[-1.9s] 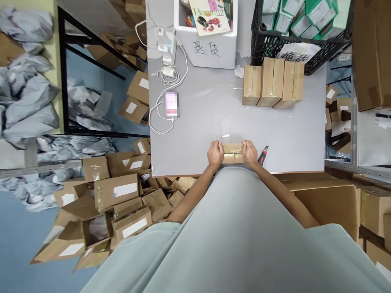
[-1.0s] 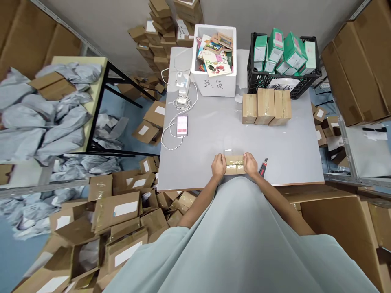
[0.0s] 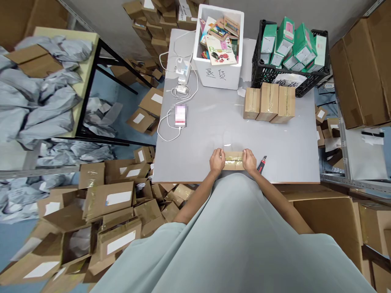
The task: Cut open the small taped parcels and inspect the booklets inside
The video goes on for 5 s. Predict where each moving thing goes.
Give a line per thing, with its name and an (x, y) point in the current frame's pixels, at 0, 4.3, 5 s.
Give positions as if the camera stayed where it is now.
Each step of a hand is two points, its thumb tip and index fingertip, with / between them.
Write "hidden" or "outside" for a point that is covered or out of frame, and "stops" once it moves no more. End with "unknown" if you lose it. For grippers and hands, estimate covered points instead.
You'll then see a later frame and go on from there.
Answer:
left hand: (222, 151)/(224, 154) (218, 172)/(216, 165) (219, 164)/(218, 161)

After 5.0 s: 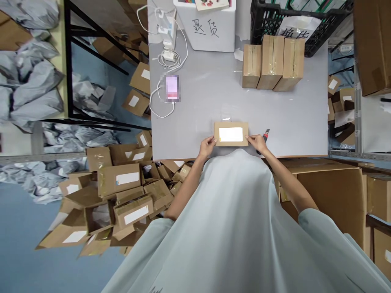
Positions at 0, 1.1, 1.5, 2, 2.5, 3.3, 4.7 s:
left hand: (217, 139)/(216, 137) (213, 136)/(212, 135) (213, 136)/(213, 135) (212, 135)/(212, 136) (218, 144)/(217, 140) (215, 137)/(216, 139) (211, 132)/(215, 138)

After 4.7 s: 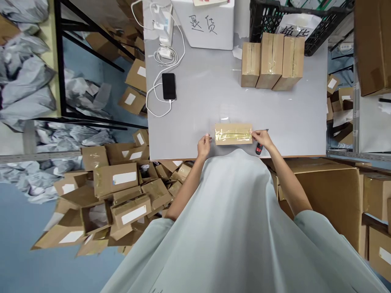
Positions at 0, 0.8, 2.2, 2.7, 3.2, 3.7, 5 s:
left hand: (209, 132)/(213, 138) (226, 131)/(221, 132) (217, 122)/(222, 127) (215, 124)/(220, 124) (220, 136)/(222, 136) (217, 136)/(220, 129) (217, 127)/(218, 125)
right hand: (248, 130)/(251, 139) (242, 132)/(246, 142) (244, 123)/(242, 130) (249, 125)/(244, 128) (250, 132)/(247, 136) (245, 133)/(242, 127) (242, 129)/(241, 126)

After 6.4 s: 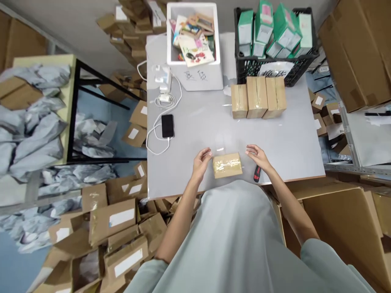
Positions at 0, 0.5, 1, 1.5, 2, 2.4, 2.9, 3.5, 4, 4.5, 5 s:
small taped cardboard parcel with white label: (227, 165) (227, 165) (227, 165) (227, 165) (228, 163) (228, 162) (237, 167) (234, 163) stops
short taped cardboard parcel: (239, 101) (239, 101) (249, 97) (258, 94) stops
taped cardboard parcel: (257, 97) (257, 97) (268, 94) (276, 89) stops
taped cardboard parcel: (276, 97) (276, 97) (287, 92) (295, 89) stops
red and black utility knife: (258, 171) (258, 171) (258, 171) (258, 171) (259, 167) (257, 168) (262, 171) (246, 159) (218, 170) (216, 171) (213, 170)
left hand: (212, 153)/(210, 148) (227, 122)/(222, 115) unknown
right hand: (245, 152)/(246, 146) (264, 117)/(274, 111) (277, 110)/(290, 106) (280, 118)/(296, 118) (256, 166)/(263, 165) (255, 167)/(257, 164) (261, 163)/(262, 160) (252, 155)/(252, 156) (229, 171)/(236, 168) (230, 170)/(235, 167) (223, 168)/(229, 166)

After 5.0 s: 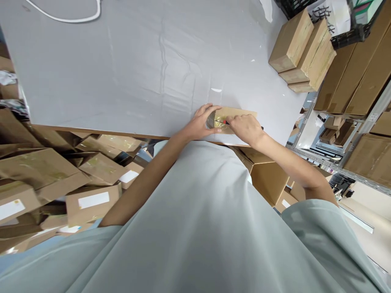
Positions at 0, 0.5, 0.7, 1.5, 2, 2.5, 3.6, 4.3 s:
small taped cardboard parcel with white label: (232, 120) (232, 120) (232, 120) (232, 122) (223, 121) (222, 121) (237, 119) (240, 121)
red and black utility knife: (232, 121) (249, 124) (268, 128) (271, 137) (266, 140) (257, 138) (271, 123) (263, 137)
left hand: (223, 132)/(222, 109) (223, 131)/(220, 107) (222, 130)/(221, 107) (222, 130)/(218, 106) (211, 127)/(203, 102) (209, 125)/(205, 102) (224, 123)/(230, 106) (224, 124)/(230, 109)
right hand: (226, 122)/(229, 122) (245, 124)/(242, 124) (263, 124)/(259, 124) (261, 133)/(259, 131) (255, 127)/(246, 129) (246, 122)/(244, 131) (255, 116)/(252, 118) (247, 133)/(242, 127)

